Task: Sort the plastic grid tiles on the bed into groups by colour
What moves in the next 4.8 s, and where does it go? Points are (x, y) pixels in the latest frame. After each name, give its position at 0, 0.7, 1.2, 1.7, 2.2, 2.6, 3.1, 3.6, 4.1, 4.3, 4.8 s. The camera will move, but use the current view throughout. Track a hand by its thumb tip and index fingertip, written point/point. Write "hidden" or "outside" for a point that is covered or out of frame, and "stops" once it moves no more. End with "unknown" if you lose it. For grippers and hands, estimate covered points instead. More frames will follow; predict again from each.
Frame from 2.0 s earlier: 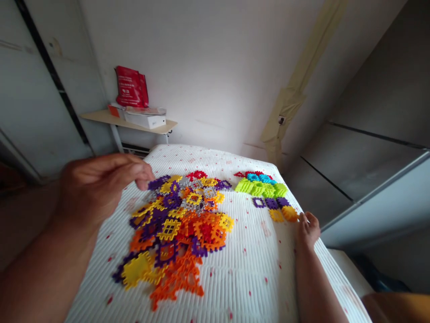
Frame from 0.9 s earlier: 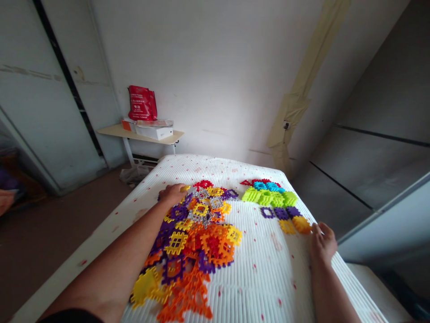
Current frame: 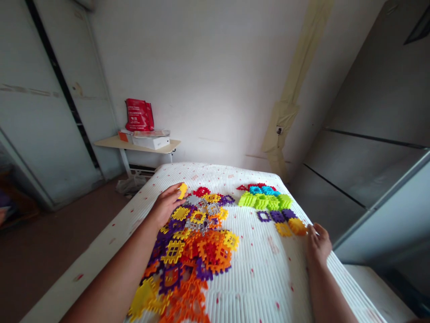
solid yellow square tile: (182, 190) (136, 210) (152, 210) (161, 209) (176, 216) (182, 218) (183, 219) (189, 223) stops
left hand: (183, 192)/(184, 186) (132, 209)/(134, 206) (149, 214)/(150, 206) (160, 214)/(160, 204) (176, 223)/(175, 207) (179, 226)/(178, 205) (180, 227)/(181, 206) (185, 230)/(187, 209) stops
right hand: (309, 226)/(312, 225) (310, 226)/(312, 225) (310, 226)/(313, 226) (309, 226)/(312, 225) (309, 226)/(312, 226) (309, 226)/(313, 226) (308, 226)/(312, 226) (310, 225)/(312, 225) (314, 226)/(316, 224) (296, 219)/(296, 215) (201, 226)/(199, 218)

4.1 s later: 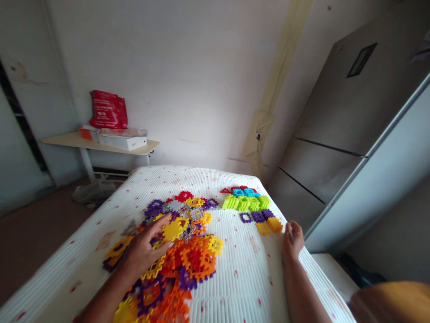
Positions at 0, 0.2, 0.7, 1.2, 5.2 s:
solid yellow square tile: (173, 231) (172, 230) (174, 231) (230, 227) (276, 223)
left hand: (168, 239)/(169, 216) (166, 239)/(169, 216) (170, 241)/(172, 215) (158, 229)/(158, 216) unknown
right hand: (288, 223)/(289, 221) (274, 218)/(274, 215) (185, 233)/(183, 225) (235, 226)/(233, 221) (273, 226)/(279, 219)

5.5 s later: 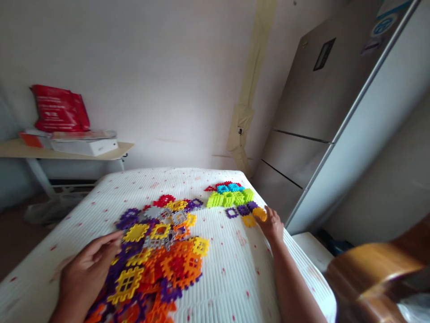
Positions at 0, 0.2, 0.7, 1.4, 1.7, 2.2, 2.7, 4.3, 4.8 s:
solid yellow square tile: (136, 232) (136, 232) (136, 232) (137, 236) (138, 232) (137, 232) (137, 231) (263, 206) (260, 211)
right hand: (259, 215)/(265, 207) (254, 211)/(259, 203) (236, 220)/(235, 212) (235, 221)/(234, 213) (236, 221)/(234, 213) (230, 221)/(227, 214) (168, 244)/(165, 229) (264, 210)/(266, 206) (263, 213)/(263, 209)

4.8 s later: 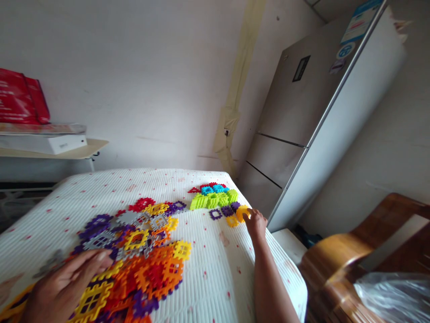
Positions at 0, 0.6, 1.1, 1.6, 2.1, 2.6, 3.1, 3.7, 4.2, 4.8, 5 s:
purple grid tile: hidden hidden hidden hidden hidden (177, 275) (183, 263) (203, 247) (204, 248) (225, 210) (225, 210)
right hand: (246, 214)/(247, 210) (245, 216)/(246, 212) (228, 215)/(225, 210) (223, 218)/(220, 216) (188, 287)/(183, 284) (177, 291)/(177, 268) (187, 281)/(183, 256) (207, 258)/(206, 240) (208, 259)/(203, 245) (226, 211)/(229, 209) (226, 212)/(229, 209)

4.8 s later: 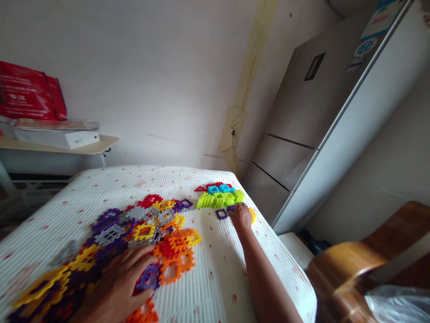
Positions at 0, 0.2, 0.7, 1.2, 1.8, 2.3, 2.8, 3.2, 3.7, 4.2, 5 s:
solid purple square tile: hidden hidden hidden (91, 230) (96, 230) (111, 220) (151, 237) (209, 207) (244, 201) (242, 205) (243, 207)
left hand: (143, 283)/(156, 262) (143, 283)/(156, 263) (138, 285)/(158, 262) (122, 251)/(136, 246) (90, 238)/(106, 226) (105, 221)/(107, 220) (146, 238)/(138, 236) (143, 241)/(137, 235) (135, 245)/(134, 237) (139, 243)/(137, 239) (140, 243)/(138, 241)
right hand: (232, 212)/(235, 209) (232, 213)/(235, 210) (231, 213)/(233, 212) (208, 219)/(206, 223) (204, 224)/(203, 231) (203, 223)/(202, 229) (145, 255)/(155, 230) (207, 216)/(211, 205) (242, 205)/(246, 202) (244, 209)/(246, 203) (243, 204)/(246, 202)

